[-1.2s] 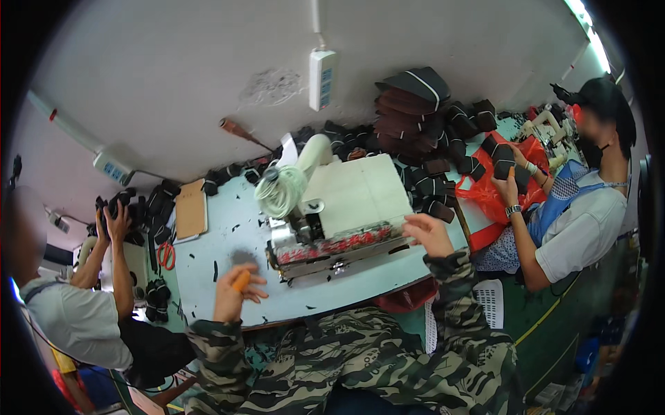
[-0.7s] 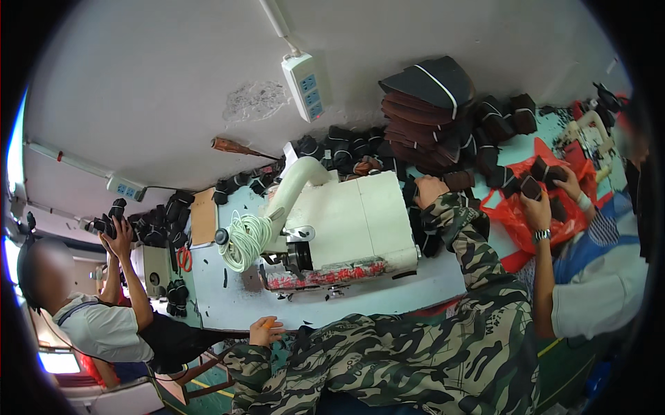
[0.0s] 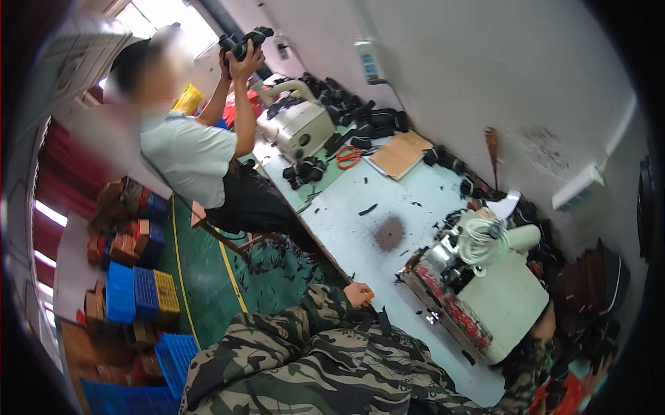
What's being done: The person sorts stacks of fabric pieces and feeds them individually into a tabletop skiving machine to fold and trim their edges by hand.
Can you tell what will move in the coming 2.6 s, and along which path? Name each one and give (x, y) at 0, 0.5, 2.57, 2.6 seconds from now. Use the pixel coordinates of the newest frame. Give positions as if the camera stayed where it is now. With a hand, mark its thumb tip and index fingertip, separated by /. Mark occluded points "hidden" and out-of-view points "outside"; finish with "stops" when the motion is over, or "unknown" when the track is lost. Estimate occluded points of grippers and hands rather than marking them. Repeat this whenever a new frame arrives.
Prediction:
orange-handled thread snips: (368, 296) (407, 324) (352, 262) (353, 259)
tied bundle of black fabric pieces: (491, 316) (442, 315) (366, 279) (368, 279)
left hand: (372, 293)/(371, 294) (408, 322)/(412, 308) (350, 261)/(348, 262) (350, 261)/(348, 262)
right hand: (532, 317)/(552, 301) (465, 319)/(457, 297) (372, 259)/(359, 265) (372, 259)/(359, 265)

